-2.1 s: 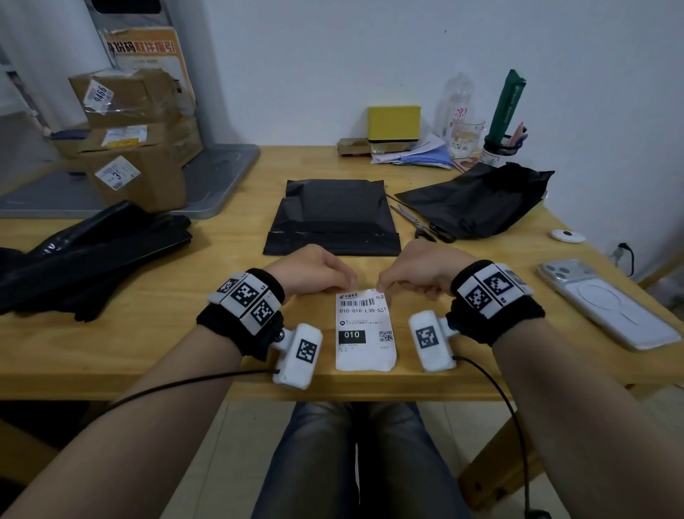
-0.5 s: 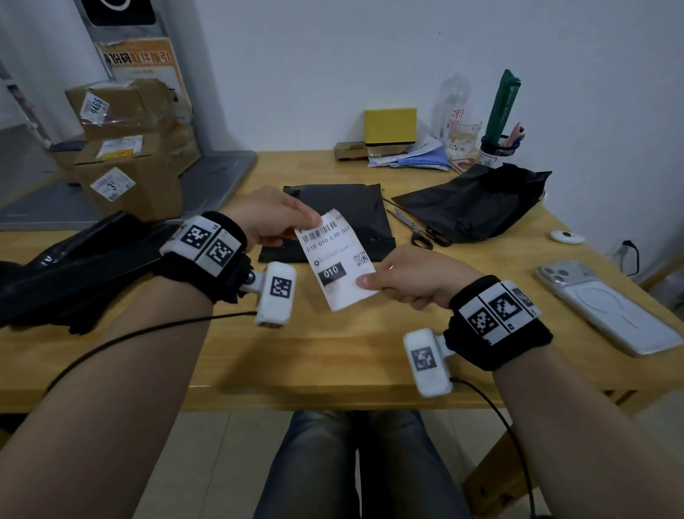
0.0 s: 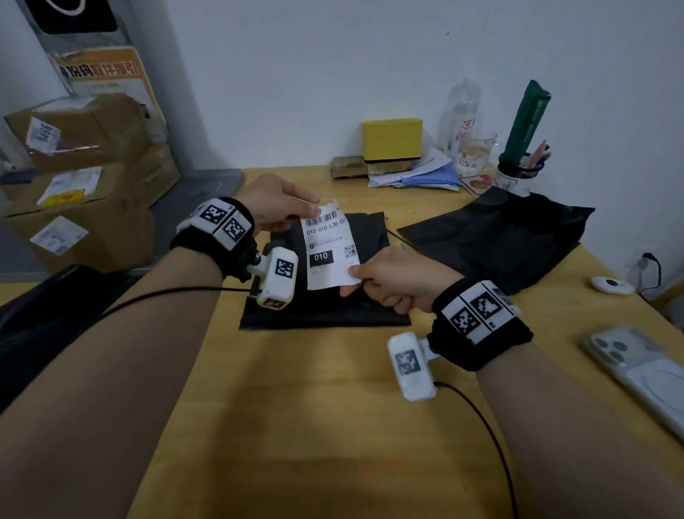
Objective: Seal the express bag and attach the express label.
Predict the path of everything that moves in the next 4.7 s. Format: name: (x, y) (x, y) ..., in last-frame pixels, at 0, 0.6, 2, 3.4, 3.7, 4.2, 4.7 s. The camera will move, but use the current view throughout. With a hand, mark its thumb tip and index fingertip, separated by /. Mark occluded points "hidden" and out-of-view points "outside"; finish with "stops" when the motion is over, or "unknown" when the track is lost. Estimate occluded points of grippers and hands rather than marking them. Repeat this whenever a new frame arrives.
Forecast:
white shipping label: (330, 248) (328, 242) (329, 248) (331, 255) (332, 255) (333, 259) (346, 262)
flat black express bag: (321, 293) (321, 293) (321, 293) (321, 293) (321, 293) (321, 293) (343, 287)
left hand: (320, 212)/(319, 205) (328, 221)/(324, 213) (316, 240)/(329, 251) (310, 202)/(328, 220) (316, 234)/(329, 250) (319, 260)/(328, 280) (335, 231)/(350, 239)
right hand: (351, 268)/(346, 294) (342, 260)/(345, 277) (357, 195)/(360, 209) (363, 211)/(369, 226) (354, 212)/(362, 227) (356, 215)/(368, 227) (367, 221)/(384, 230)

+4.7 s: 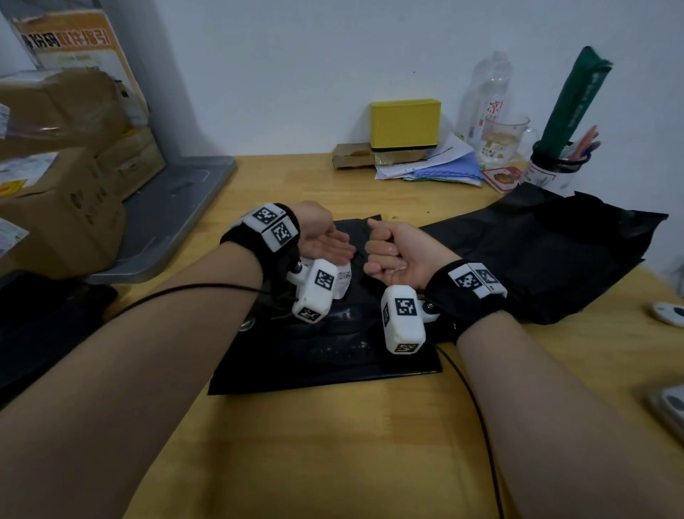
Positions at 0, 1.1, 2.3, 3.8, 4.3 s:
white shipping label: (342, 273) (327, 277) (310, 327) stops
flat black express bag: (333, 310) (330, 311) (318, 334) (322, 335) (303, 406)
left hand: (330, 234)/(347, 245) (347, 255)/(359, 278) (281, 304)/(295, 325) (279, 268)/(286, 268) (296, 299)/(304, 298)
right hand: (368, 223)/(389, 236) (367, 224)/(389, 237) (368, 253)/(388, 277) (402, 257)/(414, 282) (407, 248)/(406, 282)

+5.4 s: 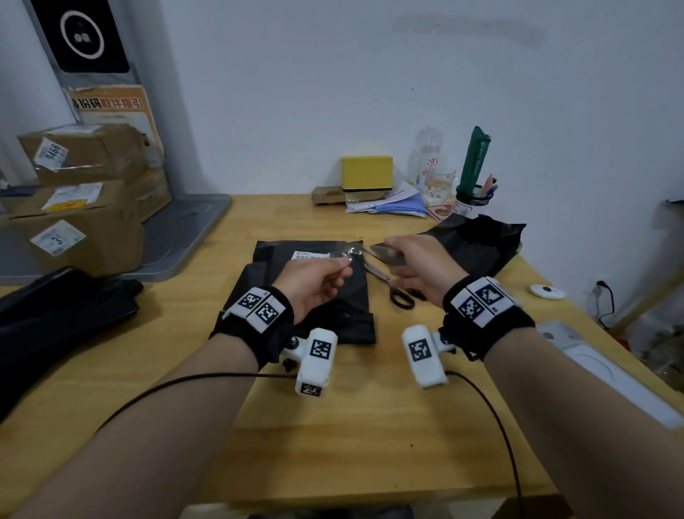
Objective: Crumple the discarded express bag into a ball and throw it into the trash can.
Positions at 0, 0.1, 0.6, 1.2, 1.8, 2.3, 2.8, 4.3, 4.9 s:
torn black plastic bag: (476, 242) (476, 242) (476, 242) (455, 247) (338, 237) (330, 260) (332, 251) (339, 276) (364, 246)
clear plastic film strip: (351, 250) (339, 257) (339, 275) (338, 277) hidden hidden hidden hidden hidden
left hand: (349, 262)/(348, 266) (342, 265)/(342, 269) (340, 275)/(338, 278) (337, 276)/(337, 280) (331, 243)/(340, 242) (321, 256)/(331, 256) (313, 245)/(312, 235) (320, 277)/(334, 281) (349, 253)/(335, 259)
right hand: (387, 239)/(380, 244) (401, 240)/(393, 240) (397, 281)/(405, 290) (403, 291)/(417, 296) (361, 208)/(343, 221) (324, 255)/(327, 262) (346, 237)/(347, 237) (365, 260)/(373, 266) (407, 236)/(409, 260)

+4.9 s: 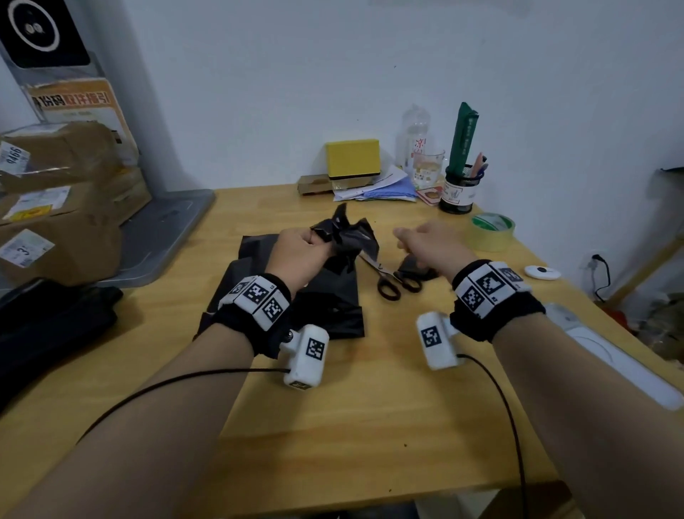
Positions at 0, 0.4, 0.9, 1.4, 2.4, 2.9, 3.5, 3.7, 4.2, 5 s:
torn black plastic bag: (344, 240) (345, 246) (330, 248) (313, 257) (318, 250) (306, 230) (311, 232) (312, 232) (313, 230) (309, 243)
small black plastic scrap: (415, 269) (417, 253) (410, 276) (416, 287) (280, 238) hidden hidden hidden hidden hidden
thin black plastic strip: hidden (368, 248) (368, 248) (368, 248) (368, 248) (368, 248) (368, 248) (366, 247) (365, 234) (320, 214)
left hand: (333, 245)/(319, 254) (345, 251)/(322, 257) (327, 250)/(300, 261) (314, 260)/(288, 268) (317, 239)/(316, 244) (306, 231)/(293, 232) (304, 231)/(301, 231) (305, 230)/(300, 230) (303, 231)/(298, 231) (299, 227)/(295, 237)
right hand: (394, 224)/(397, 249) (407, 250)/(424, 266) (414, 261)/(424, 271) (417, 269)/(422, 277) (322, 246)/(325, 241) (359, 231)/(369, 239) (364, 245)/(353, 240) (361, 242)/(359, 241) (367, 228)/(373, 233) (308, 243)/(308, 244)

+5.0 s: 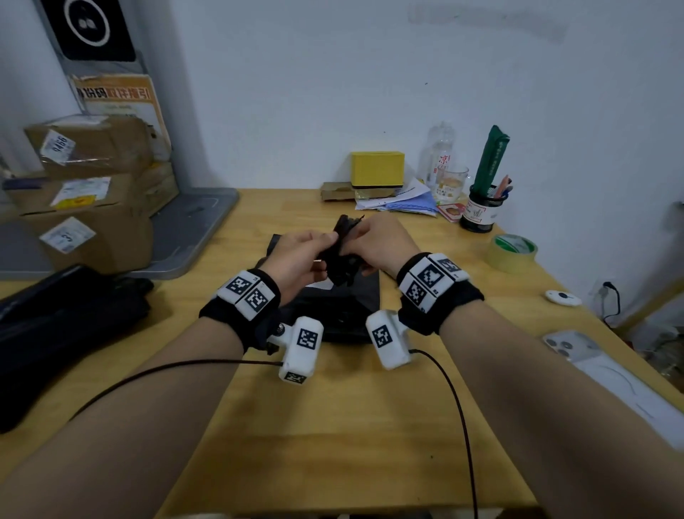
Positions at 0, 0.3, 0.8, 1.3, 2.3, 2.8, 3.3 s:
torn black plastic bag: (343, 253) (337, 272) (324, 289) (378, 361) outside outside outside
left hand: (335, 236)/(330, 246) (330, 266)/(322, 266) (305, 292)/(313, 279) (362, 336)/(379, 332) outside outside outside
right hand: (341, 252)/(342, 253) (333, 276)/(343, 255) (317, 326)/(315, 265) (374, 361)/(381, 354) outside outside outside

